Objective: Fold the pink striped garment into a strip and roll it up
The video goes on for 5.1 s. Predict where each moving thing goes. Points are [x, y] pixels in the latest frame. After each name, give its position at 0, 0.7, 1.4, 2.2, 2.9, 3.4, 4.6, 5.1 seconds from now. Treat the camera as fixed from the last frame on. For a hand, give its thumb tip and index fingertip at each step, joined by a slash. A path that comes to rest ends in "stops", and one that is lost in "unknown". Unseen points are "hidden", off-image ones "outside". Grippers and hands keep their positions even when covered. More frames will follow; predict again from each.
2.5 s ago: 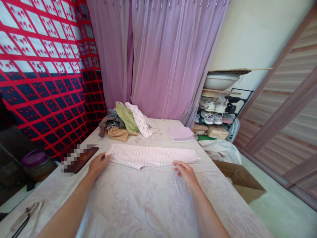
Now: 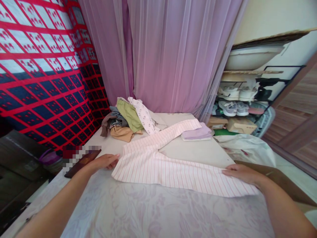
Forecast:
pink striped pants: [156, 162] [154, 160] [152, 158] [147, 159] [149, 159] [151, 158] [151, 143] [151, 142]
left hand: [122, 156]/[117, 164] [128, 150]/[125, 150] [127, 142]/[125, 143] [114, 158]/[111, 150] [113, 178]/[124, 172] [118, 168]/[121, 166] [128, 139]/[126, 142] [126, 142]/[123, 145]

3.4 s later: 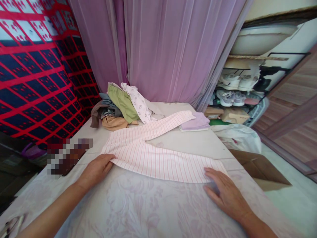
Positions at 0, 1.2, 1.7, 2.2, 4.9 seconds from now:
pink striped pants: [148, 151] [147, 134] [147, 133] [144, 124] [157, 151]
left hand: [112, 162]/[116, 159] [122, 131]/[120, 134] [120, 133]/[117, 137] [108, 126]/[103, 132] [117, 137]/[114, 140]
right hand: [208, 185]/[204, 174] [183, 112]/[181, 113] [185, 114]/[182, 115] [199, 109]/[196, 111] [208, 143]/[211, 147]

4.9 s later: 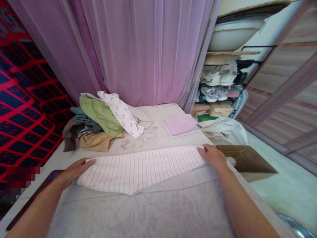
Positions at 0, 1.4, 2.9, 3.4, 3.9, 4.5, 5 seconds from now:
left hand: [97, 161]/[95, 163] [88, 161]/[88, 158] [128, 156]/[128, 159] [129, 156]/[127, 158] stops
right hand: [199, 147]/[202, 151] [203, 145]/[203, 145] [152, 152]/[154, 155] [155, 151]/[155, 152] [169, 146]/[170, 148] [186, 145]/[182, 143] [163, 156]/[159, 153]

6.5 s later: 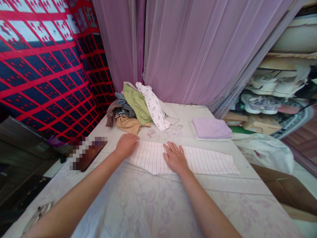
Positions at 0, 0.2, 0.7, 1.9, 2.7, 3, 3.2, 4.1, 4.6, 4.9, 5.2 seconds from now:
left hand: [138, 144]/[139, 143] [149, 162]/[154, 157] [149, 162]/[152, 155] [148, 161]/[150, 156] [122, 148]/[120, 142] [120, 149]/[120, 139] [120, 150]/[119, 141] [135, 160]/[137, 154] stops
right hand: [165, 153]/[164, 145] [165, 153]/[164, 145] [160, 178]/[157, 177] [149, 179]/[152, 181] [151, 173]/[149, 176] [149, 173]/[148, 176] [149, 173]/[148, 175] [148, 174]/[148, 177] [157, 171]/[157, 176] [143, 143]/[143, 140] [138, 146]/[137, 148]

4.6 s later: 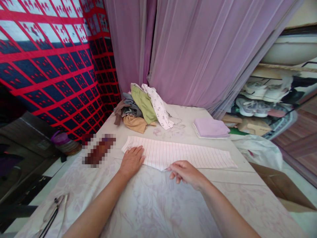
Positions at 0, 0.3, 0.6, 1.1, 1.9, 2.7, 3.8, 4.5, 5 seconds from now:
left hand: [143, 156]/[145, 151] [143, 157]/[145, 151] [143, 157]/[144, 151] [143, 157]/[145, 151] [142, 157]/[143, 151] [145, 158]/[143, 149] [146, 158]/[143, 149] [144, 154]/[142, 149] [171, 162]/[171, 149]
right hand: [166, 164]/[166, 168] [151, 140]/[150, 138] [146, 143]/[145, 145] [144, 140]/[145, 139] [141, 141]/[142, 140] [139, 138]/[142, 138] [155, 139]/[158, 141] [165, 138]/[168, 142] [192, 140]/[194, 145]

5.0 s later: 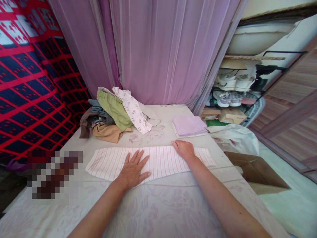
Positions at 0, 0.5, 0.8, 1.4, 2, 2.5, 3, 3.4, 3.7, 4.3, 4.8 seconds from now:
left hand: [148, 173]/[148, 157] [153, 153]/[153, 147] [154, 147]/[153, 148] [154, 152]/[151, 152] [153, 149]/[156, 146] [184, 170]/[183, 170] [182, 166]/[180, 164] [158, 159]/[158, 149] [160, 160]/[159, 149] [121, 161]/[119, 151] [115, 164]/[115, 156]
right hand: [171, 142]/[175, 146] [184, 143]/[187, 147] [190, 145]/[192, 148] [205, 154]/[199, 154] [204, 150]/[199, 148] [203, 149]/[204, 150] [206, 149]/[204, 146] [174, 151]/[172, 143] [173, 152]/[171, 143] [167, 159]/[165, 150] [148, 168]/[148, 157]

